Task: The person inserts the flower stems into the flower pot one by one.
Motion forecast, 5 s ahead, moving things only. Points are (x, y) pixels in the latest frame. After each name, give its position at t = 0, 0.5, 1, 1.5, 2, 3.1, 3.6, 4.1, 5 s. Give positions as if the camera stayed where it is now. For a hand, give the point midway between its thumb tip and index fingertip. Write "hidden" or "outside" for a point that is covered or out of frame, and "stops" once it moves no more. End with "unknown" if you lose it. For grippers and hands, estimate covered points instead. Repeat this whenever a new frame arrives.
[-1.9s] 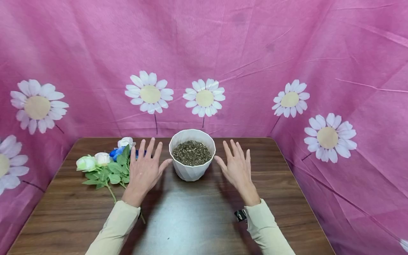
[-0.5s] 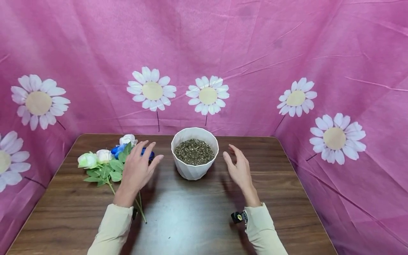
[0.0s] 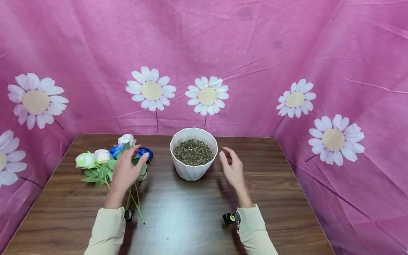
light blue rose: (119, 157) (119, 157) (119, 157) (121, 164) (126, 165) (125, 159) (124, 155) (119, 151) (124, 143)
white rose: (127, 146) (127, 146) (127, 146) (127, 146) (127, 146) (128, 151) (125, 145) (117, 143) (130, 153)
left hand: (145, 150) (136, 160) (131, 168) (132, 172) (134, 172) (133, 168) (130, 161) (127, 158) (131, 150)

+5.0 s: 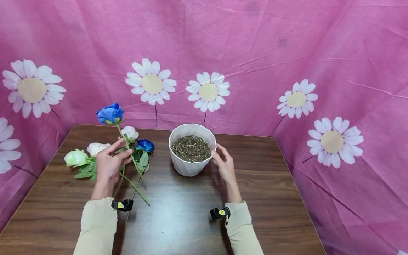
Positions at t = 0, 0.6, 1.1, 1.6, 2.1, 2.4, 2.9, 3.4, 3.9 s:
light blue rose: (122, 137) (123, 128) (123, 118) (127, 106) (143, 98) (157, 99) (171, 101) (177, 102) (184, 104)
left hand: (129, 144) (130, 134) (131, 122) (134, 110) (151, 104) (163, 104) (176, 104) (182, 106) (189, 108)

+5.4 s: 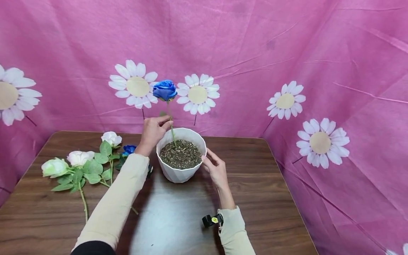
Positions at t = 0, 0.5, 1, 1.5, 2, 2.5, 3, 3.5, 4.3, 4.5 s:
left hand: (175, 119) (176, 119) (175, 119) (168, 119) (159, 124) (147, 132) (130, 145) (113, 158) (114, 170) (116, 169)

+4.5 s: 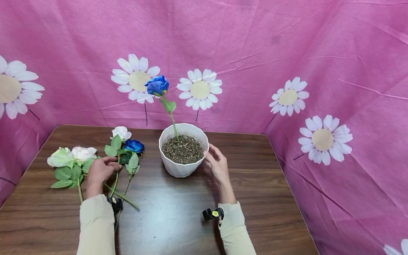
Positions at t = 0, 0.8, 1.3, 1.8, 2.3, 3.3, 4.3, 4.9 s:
white rose: (119, 154) (108, 146) (109, 145) (113, 139) (116, 133) (113, 119) (121, 105) (140, 104)
left hand: (119, 164) (110, 149) (111, 143) (116, 137) (119, 130) (117, 117) (130, 105) (150, 109)

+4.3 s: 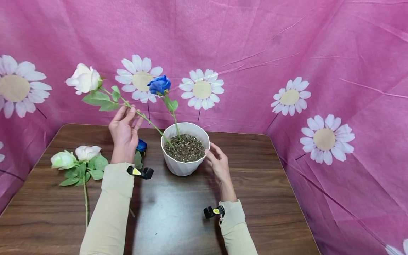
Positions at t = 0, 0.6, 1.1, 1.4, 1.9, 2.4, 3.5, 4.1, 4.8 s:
white rose: (124, 103) (142, 103) (148, 103) (150, 105) (149, 107) (148, 107) (148, 104) stops
dark blue rose: (138, 160) (138, 160) (138, 160) (138, 160) (138, 160) (138, 160) (138, 160) (123, 159) (118, 148)
left hand: (133, 104) (152, 108) (160, 113) (160, 116) (160, 118) (160, 118) (137, 165) (137, 172) (132, 157)

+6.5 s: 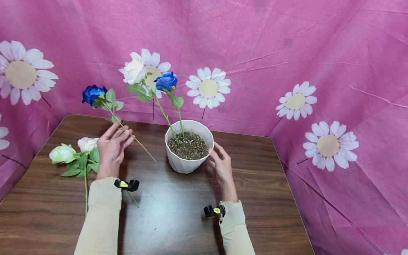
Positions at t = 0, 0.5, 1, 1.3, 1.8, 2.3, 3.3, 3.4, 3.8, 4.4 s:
dark blue rose: (117, 119) (116, 110) (121, 102) (132, 96) (161, 94) (182, 90) (202, 102) (201, 104) (202, 110) (204, 114)
left hand: (126, 125) (124, 116) (133, 107) (145, 103) (172, 104) (190, 106) (203, 115) (203, 117) (206, 121) (206, 125)

